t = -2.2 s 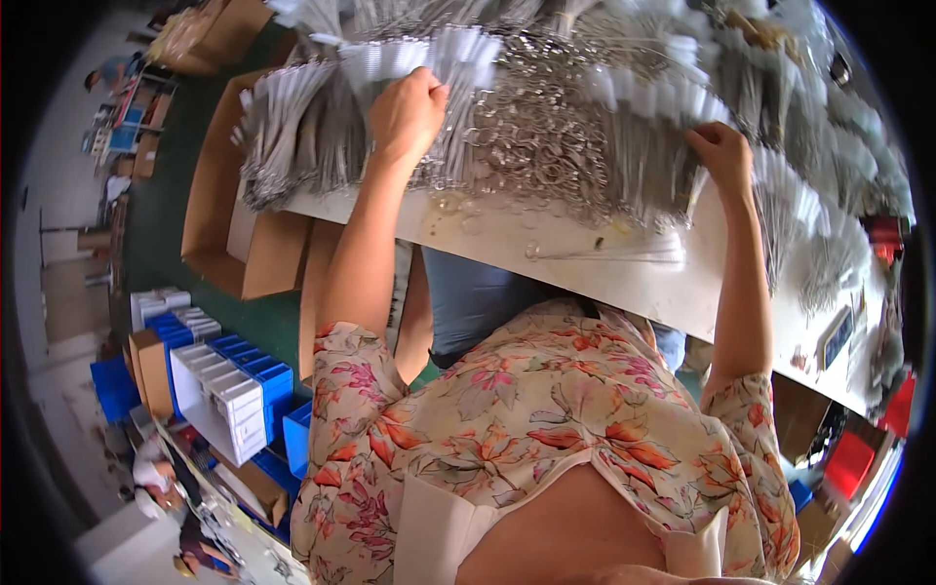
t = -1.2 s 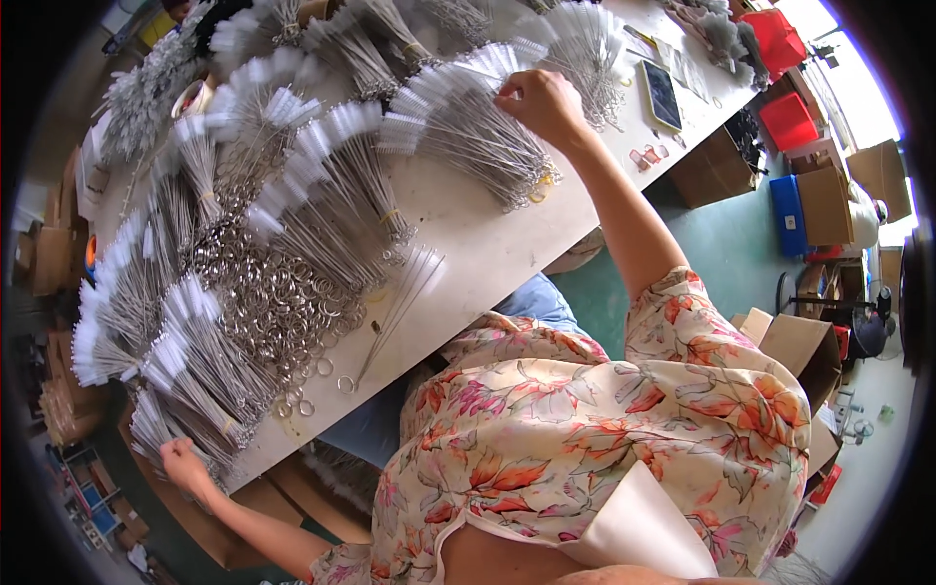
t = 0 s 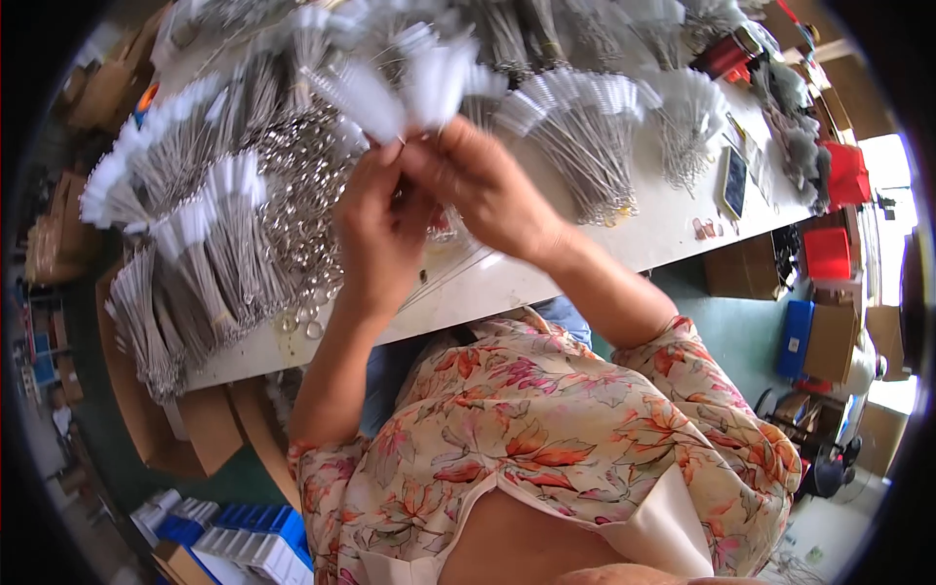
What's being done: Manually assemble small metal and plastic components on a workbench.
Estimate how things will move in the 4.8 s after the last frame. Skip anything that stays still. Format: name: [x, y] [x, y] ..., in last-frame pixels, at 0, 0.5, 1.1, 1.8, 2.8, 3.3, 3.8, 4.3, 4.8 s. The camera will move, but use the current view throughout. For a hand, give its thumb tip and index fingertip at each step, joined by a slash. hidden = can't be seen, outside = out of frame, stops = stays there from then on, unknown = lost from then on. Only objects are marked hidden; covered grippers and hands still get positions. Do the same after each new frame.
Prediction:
wire brush set on a metal ring: [450, 273] hidden hidden [438, 284] [399, 278] [393, 268] [380, 288] [309, 278] [332, 398]
bunch of white-tipped wire brushes: [420, 132] [455, 210] [423, 295] [456, 282] [377, 276] [375, 272] [361, 298] [281, 317] hidden
left hand: [418, 173]/[418, 144] [443, 253]/[437, 225] [413, 300]/[396, 285] [355, 310]/[354, 305] [351, 275]/[336, 228] [339, 247]/[330, 229] [294, 248]/[312, 233] [220, 267]/[250, 253] [310, 407]/[313, 410]
right hand: [412, 167]/[387, 138] [464, 143]/[438, 150] [412, 291]/[416, 308] [403, 314]/[398, 309] [385, 264]/[380, 262] [382, 249]/[384, 239] [357, 253]/[356, 250] [291, 286]/[289, 272] [377, 298]/[370, 292]

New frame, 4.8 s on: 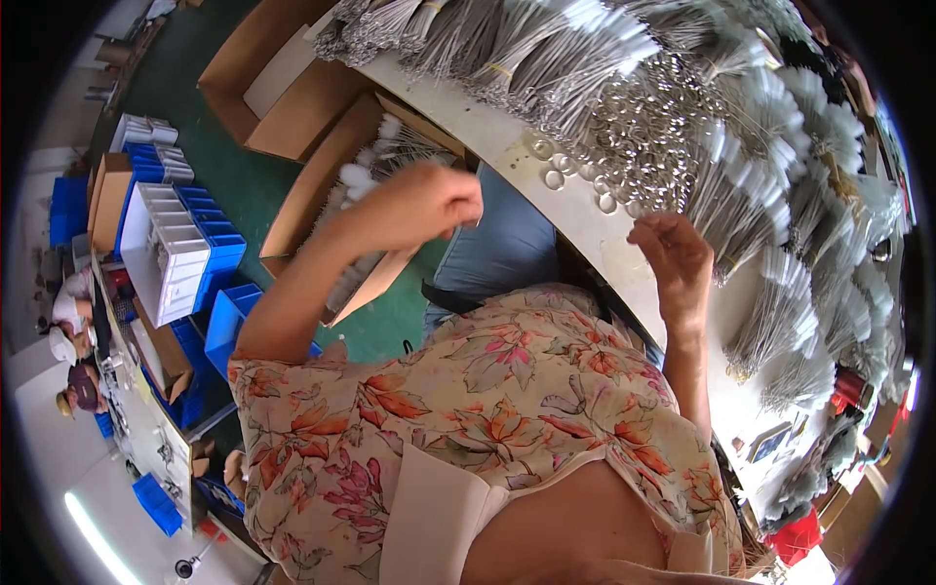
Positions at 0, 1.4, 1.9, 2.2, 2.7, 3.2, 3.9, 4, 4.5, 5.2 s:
bunch of white-tipped wire brushes: hidden hidden [783, 89] [794, 120] [806, 166] [822, 191] [851, 245] [810, 204] [765, 283] [633, 338]
left hand: [474, 215]/[467, 219] outside [648, 15]/[631, 3] [664, 11]/[647, 4] outside [682, 18]/[681, 25] [777, 212]/[778, 203] [771, 235]/[773, 224] [733, 313]/[743, 298] [636, 319]/[646, 309]
right hand: [640, 234]/[639, 225] [798, 181]/[796, 177] [780, 98]/[780, 101] [871, 185]/[861, 178] [806, 183]/[809, 185] [873, 229]/[867, 228] [846, 245]/[837, 225] [791, 222]/[781, 198] [766, 275]/[761, 254] [645, 321]/[635, 329]

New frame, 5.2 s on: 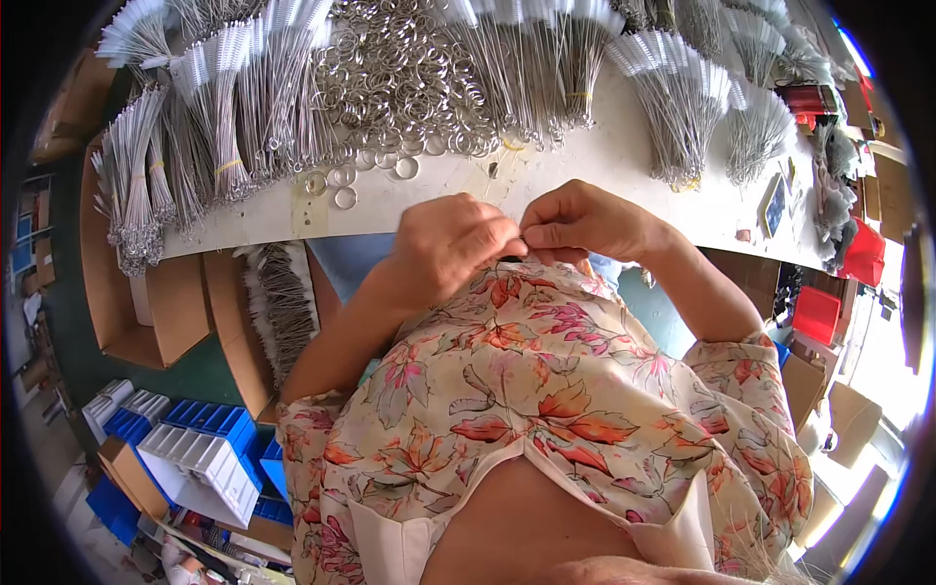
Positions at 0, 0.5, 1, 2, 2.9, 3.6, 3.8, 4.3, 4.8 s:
bunch of white-tipped wire brushes: [548, 246] [489, 155] [542, 164] [548, 165] [533, 175] [529, 187] stops
metal key ring: hidden [421, 134] [439, 150] [442, 146] [430, 179] [445, 212] stops
bunch of white-tipped wire brushes: hidden hidden hidden hidden hidden hidden [672, 18] [701, 74] [753, 100]
left hand: [517, 247]/[514, 235] [411, 127]/[411, 131] [417, 122]/[429, 104] [429, 160]/[436, 106] [305, 45]/[289, 46] [204, 59]/[216, 62] [140, 111]/[149, 122] [152, 158]/[153, 165] [153, 86]/[160, 70]
right hand: [533, 236]/[532, 248] [486, 151]/[479, 146] [471, 178]/[462, 163] [475, 192]/[466, 175] [460, 192]/[456, 180] [542, 20]/[542, 22] [688, 14]/[669, 7] [696, 84]/[697, 84] [780, 87]/[768, 81]

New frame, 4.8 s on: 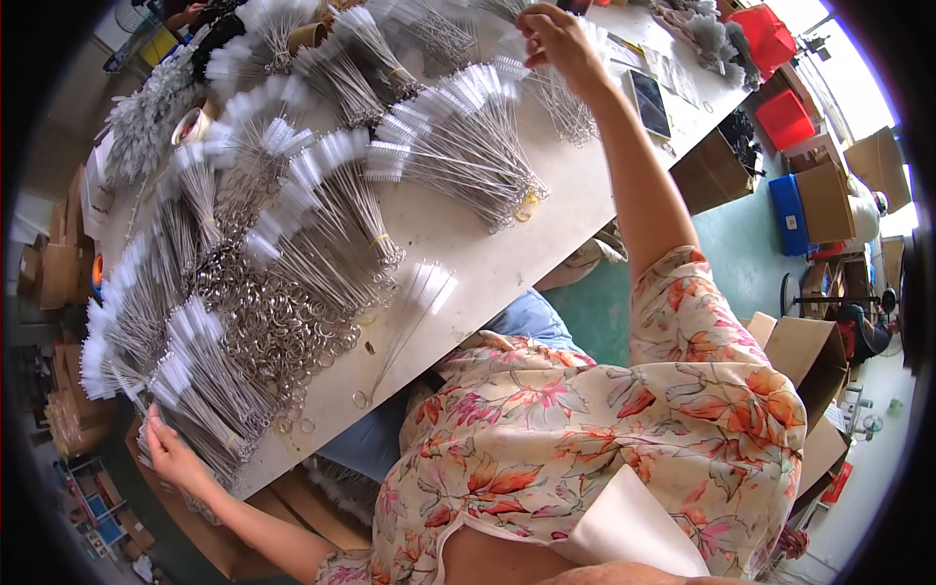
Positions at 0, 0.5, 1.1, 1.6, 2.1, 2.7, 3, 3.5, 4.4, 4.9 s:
bunch of white-tipped wire brushes: [408, 328] [408, 328] [408, 328] [408, 328] [400, 339] [388, 356] [354, 385] [313, 373] [329, 394] [302, 394]
metal key ring: [360, 398] [360, 398] [360, 398] [360, 398] [342, 400] [317, 402] [321, 411] [273, 400] [261, 399] [256, 414]
bunch of white-tipped wire brushes: [519, 61] [538, 42] [271, 328] [350, 343] [383, 372] [397, 356] [360, 392] [290, 400] [310, 419] [287, 418]
left hand: [153, 419]/[148, 405] [195, 401]/[207, 390] [278, 277]/[269, 271] [325, 382]/[185, 341] [386, 409]/[362, 402] [316, 400]/[315, 401] [316, 411]/[314, 397] [279, 401]/[247, 381] [259, 401]/[242, 368] [236, 406]/[253, 395]
right hand: [524, 21]/[513, 28] [539, 47]/[538, 45] [295, 276]/[265, 249] [334, 336]/[338, 342] [383, 385]/[396, 391] [361, 395]/[356, 391] [352, 398]/[361, 400] [278, 394]/[287, 390] [287, 389]/[280, 381] [288, 401]/[290, 394]

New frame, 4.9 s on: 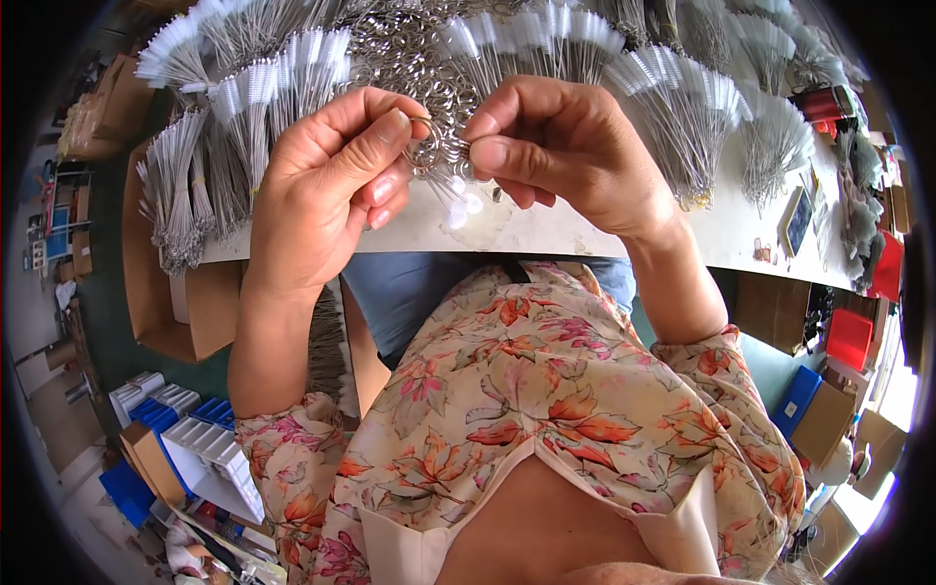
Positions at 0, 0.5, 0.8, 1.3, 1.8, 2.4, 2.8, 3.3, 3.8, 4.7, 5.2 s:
bunch of white-tipped wire brushes: [446, 173] [428, 191] [376, 207] [298, 314] [291, 269] hidden hidden hidden hidden hidden hidden
metal key ring: [421, 135] [384, 152] [336, 176] [288, 314] hidden hidden hidden hidden hidden hidden hidden
bunch of white-tipped wire brushes: [446, 173] [424, 194] [366, 217] [291, 321] [289, 271] hidden hidden hidden hidden hidden hidden
left hand: [393, 110]/[421, 118] [368, 139]/[396, 123] [296, 162]/[323, 154] [279, 305]/[289, 312] [313, 252]/[308, 246] [139, 210]/[146, 196] [270, 21]/[263, 23] outside outside [273, 9]/[279, 0] [272, 131]/[294, 128]
right hand: [480, 153]/[474, 151] [447, 173]/[442, 169] [378, 206]/[371, 195] [429, 213]/[426, 207] [444, 233]/[439, 226] [401, 217]/[385, 203] outside outside outside outside outside

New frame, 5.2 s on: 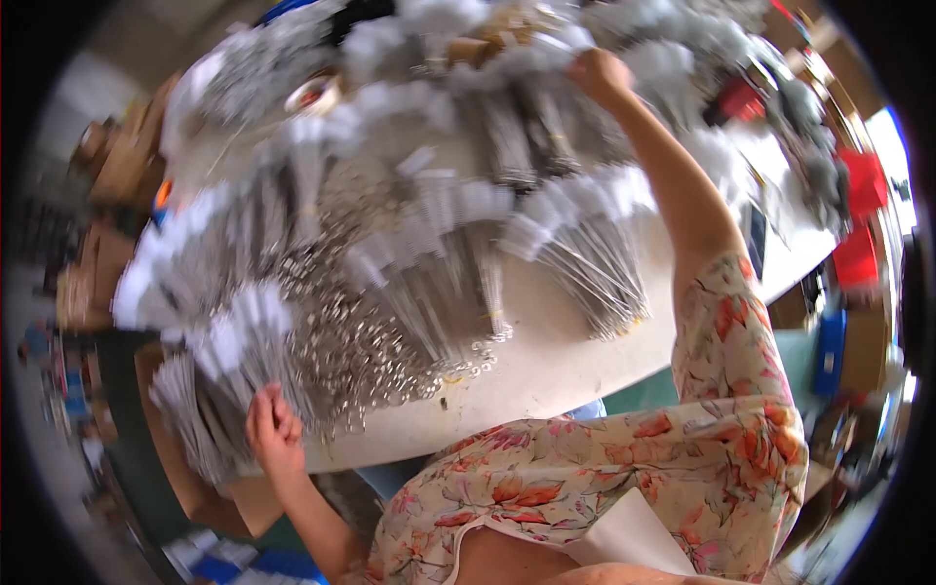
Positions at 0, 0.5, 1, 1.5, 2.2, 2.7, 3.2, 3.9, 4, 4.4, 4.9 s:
bunch of white-tipped wire brushes: [570, 61] [508, 62] [384, 316] [425, 310] [492, 437] [469, 390] [448, 346] [409, 435] [396, 438] [402, 466] [369, 461]
metal key ring: hidden hidden hidden hidden hidden hidden [345, 320] [351, 396] [352, 409] [360, 463] [359, 458]
left hand: [259, 394]/[274, 386] [335, 347]/[342, 334] [338, 376]/[327, 370] [392, 414]/[270, 373] [478, 466]/[463, 455] [383, 321]/[386, 327] [362, 321]/[366, 325] [366, 429]/[373, 413] [356, 454]/[358, 435] [363, 467]/[341, 447] [356, 462]/[341, 444]
right hand: [570, 70]/[580, 69] [532, 42]/[508, 45] [403, 273]/[391, 252] [406, 329]/[411, 335] [478, 410]/[477, 400] [514, 368]/[522, 362] [444, 348]/[448, 353] [402, 431]/[381, 433] [395, 451]/[373, 458] [394, 467]/[384, 461] [370, 465]/[371, 454]

